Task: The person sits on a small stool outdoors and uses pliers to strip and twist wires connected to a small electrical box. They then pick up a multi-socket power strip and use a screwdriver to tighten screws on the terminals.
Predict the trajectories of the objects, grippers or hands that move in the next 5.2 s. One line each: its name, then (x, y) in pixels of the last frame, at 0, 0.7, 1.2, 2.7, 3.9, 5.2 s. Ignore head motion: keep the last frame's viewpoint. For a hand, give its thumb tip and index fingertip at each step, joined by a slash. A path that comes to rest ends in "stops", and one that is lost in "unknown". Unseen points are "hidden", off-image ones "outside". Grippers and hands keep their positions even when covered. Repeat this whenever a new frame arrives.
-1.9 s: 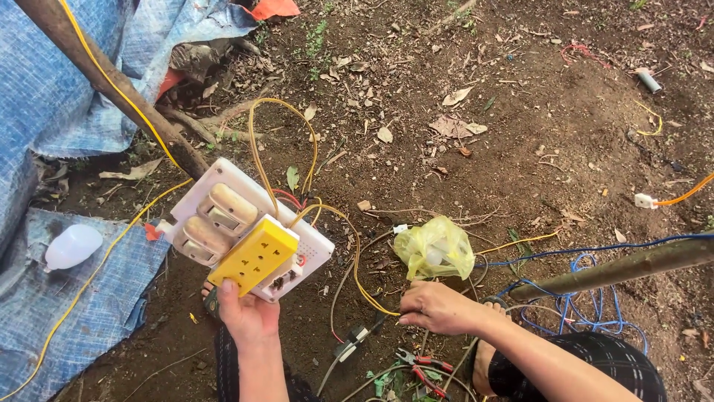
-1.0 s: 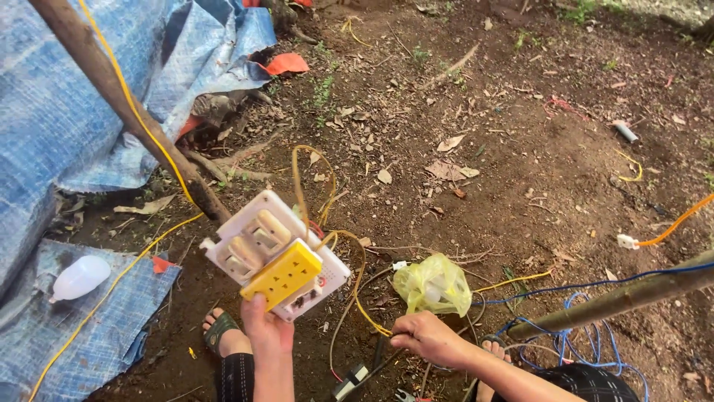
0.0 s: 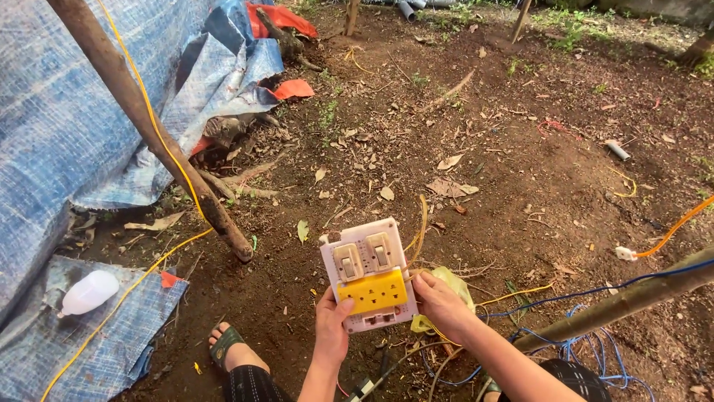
white switch board with yellow sockets and attached wires: (369, 278) (386, 277) (376, 286) (293, 348) (366, 305) (384, 295)
left hand: (354, 304)/(354, 281) (384, 326)/(368, 281) (354, 305)/(353, 279) (275, 293)/(299, 277) (345, 305)/(341, 287) (376, 314)/(356, 274)
right hand: (414, 276)/(395, 278) (421, 259)/(414, 278) (409, 275)/(402, 282) (435, 303)/(418, 285) (395, 322)/(396, 281) (403, 282)/(407, 276)

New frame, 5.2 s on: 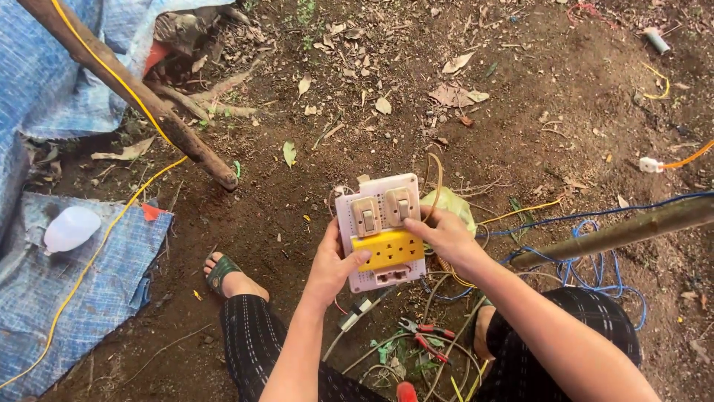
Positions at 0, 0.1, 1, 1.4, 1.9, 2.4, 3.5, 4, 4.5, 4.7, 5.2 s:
white switch board with yellow sockets and attached wires: (382, 234) (381, 234) (369, 239) (335, 204) (300, 201) (283, 224) (353, 232) (376, 233) (375, 232) (370, 235) (372, 255)
black-handled screwdriver: (378, 288) (378, 288) (378, 288) (378, 288) (378, 288) (383, 294) (433, 237) (433, 231) (432, 234) (425, 238) (439, 265)
left hand: (373, 255)/(351, 212) (373, 253)/(351, 212) (352, 246)/(335, 210) (329, 234)/(296, 196) (304, 233)/(261, 211) (285, 255)/(243, 237) (336, 260)/(312, 214) (377, 285)/(333, 208) (366, 277)/(342, 215) (343, 256)/(336, 221) (350, 237)/(345, 244)
right hand: (404, 221)/(408, 213) (406, 220)/(408, 214) (406, 234)/(406, 209) (445, 224)/(450, 212) (403, 296)/(404, 291) (381, 308)/(391, 308) (429, 252)/(419, 236) (417, 252)/(418, 237) (418, 254)/(421, 243) (407, 251)/(417, 247) (403, 271)/(418, 269)

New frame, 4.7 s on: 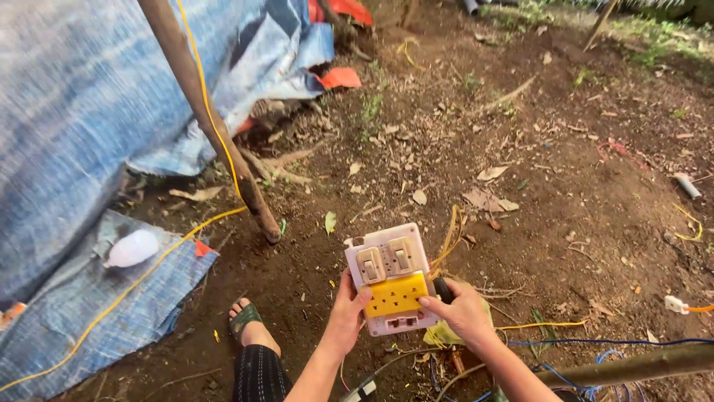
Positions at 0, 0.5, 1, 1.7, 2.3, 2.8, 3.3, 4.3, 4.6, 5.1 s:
white switch board with yellow sockets and attached wires: (392, 281) (393, 297) (416, 289) (418, 286) (395, 280) (389, 278) (370, 278) (371, 267) stops
black-handled screwdriver: (442, 289) (455, 314) (479, 310) (481, 310) (486, 307) (522, 275) (476, 291) (434, 290) (429, 290) (418, 281)
left hand: (368, 292)/(365, 264) (378, 276)/(371, 283) (413, 318)/(388, 257) (414, 334)/(394, 265) (383, 294)/(377, 272) (375, 291)/(372, 277) (358, 297)/(350, 279) (368, 282)/(352, 265) (371, 280)/(355, 267) (375, 281)/(358, 270)
right hand: (423, 303)/(431, 302) (418, 318)/(432, 320) (449, 303)/(444, 299) (453, 306)/(453, 310) (462, 302)/(459, 301) (505, 270)/(501, 249) (453, 310)/(452, 286) (418, 308)/(424, 288) (415, 306)/(422, 287) (414, 296)/(422, 278)

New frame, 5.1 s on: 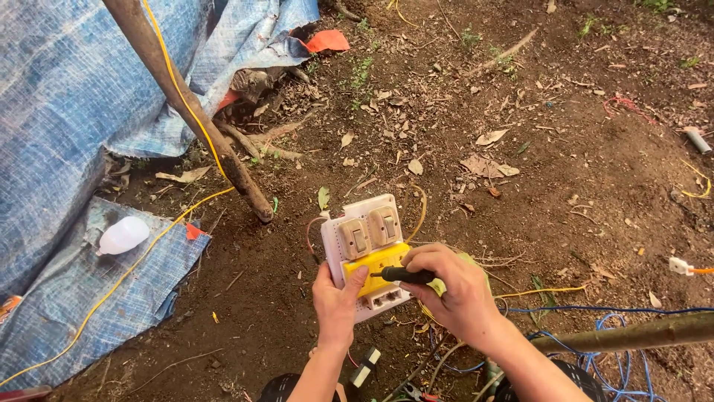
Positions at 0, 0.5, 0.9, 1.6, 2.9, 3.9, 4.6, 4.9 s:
white switch board with yellow sockets and attached wires: (368, 258) (363, 256) (356, 242) (376, 257) (384, 247) (369, 254) (388, 266) (390, 271)
black-handled screwdriver: (399, 275) (400, 273) (404, 276) (473, 253) (475, 231) (456, 243) (440, 242) (438, 248)
left hand: (368, 269)/(353, 257) (363, 268)/(348, 261) (361, 271)/(341, 255) (363, 291)/(355, 259) (382, 283)/(364, 261) (353, 281)/(348, 253) (373, 293)/(356, 246) (376, 288)/(366, 257)
right hand: (406, 285)/(413, 267) (398, 277)/(410, 269) (418, 289)/(410, 278) (445, 257)/(436, 244) (463, 246)/(458, 215) (455, 259)/(442, 233) (424, 259)/(434, 265) (422, 268)/(418, 249)

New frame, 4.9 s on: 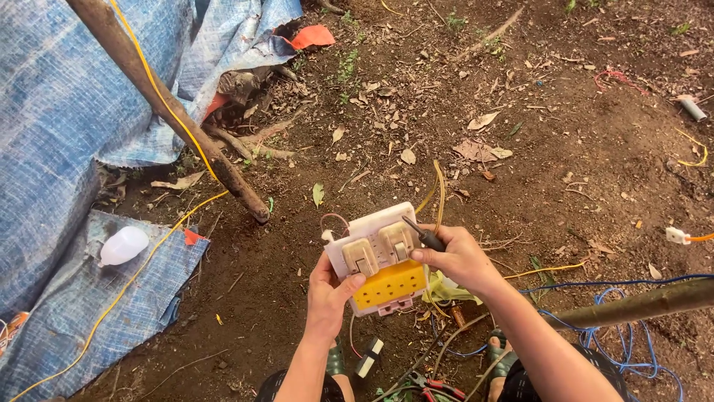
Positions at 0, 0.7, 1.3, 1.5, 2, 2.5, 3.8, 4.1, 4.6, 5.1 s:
white switch board with yellow sockets and attached wires: (379, 262) (381, 284) (371, 258) (369, 257) (365, 251) (361, 255) (347, 258) (349, 257) (351, 256) (355, 254)
black-handled screwdriver: (426, 237) (426, 250) (421, 255) (420, 253) (416, 258) (409, 258) (395, 257) (399, 261) stops
left hand: (365, 280)/(354, 251) (355, 305)/(369, 267) (337, 262)/(352, 254) (337, 262)/(351, 243) (351, 268)/(346, 244) (348, 265)/(348, 247) (335, 266)/(334, 244) (337, 272)/(332, 248) (342, 276)/(340, 254) (352, 279)/(345, 258)
right hand: (410, 258)/(407, 239) (412, 270)/(403, 251) (431, 273)/(420, 242) (429, 270)/(419, 242) (419, 267)/(420, 274) (410, 267)/(411, 242) (413, 265)/(407, 246) (405, 269)/(389, 256) (400, 277)/(397, 245) (415, 268)/(413, 246)

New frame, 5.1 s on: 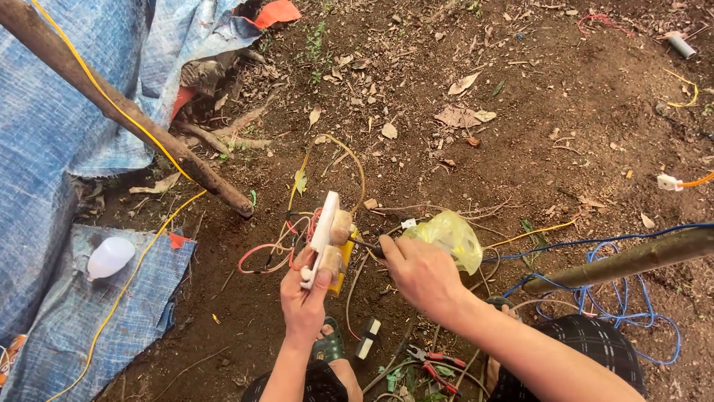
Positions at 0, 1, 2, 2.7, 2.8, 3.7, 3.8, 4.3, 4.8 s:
left hand: (326, 272)/(319, 249) (319, 269)/(317, 250) (308, 265)/(304, 245) (309, 261)/(304, 240) (310, 262)/(306, 242) (321, 264)/(322, 249) (314, 264)/(311, 243) (321, 268)/(316, 246) (309, 268)/(308, 245)
right hand: (391, 252)/(386, 230) (387, 260)/(392, 265) (380, 257)/(372, 245) (380, 258)/(371, 243) (384, 250)/(372, 256) (389, 253)/(384, 232) (396, 251)/(382, 228) (388, 259)/(372, 243) (390, 256)/(373, 253)

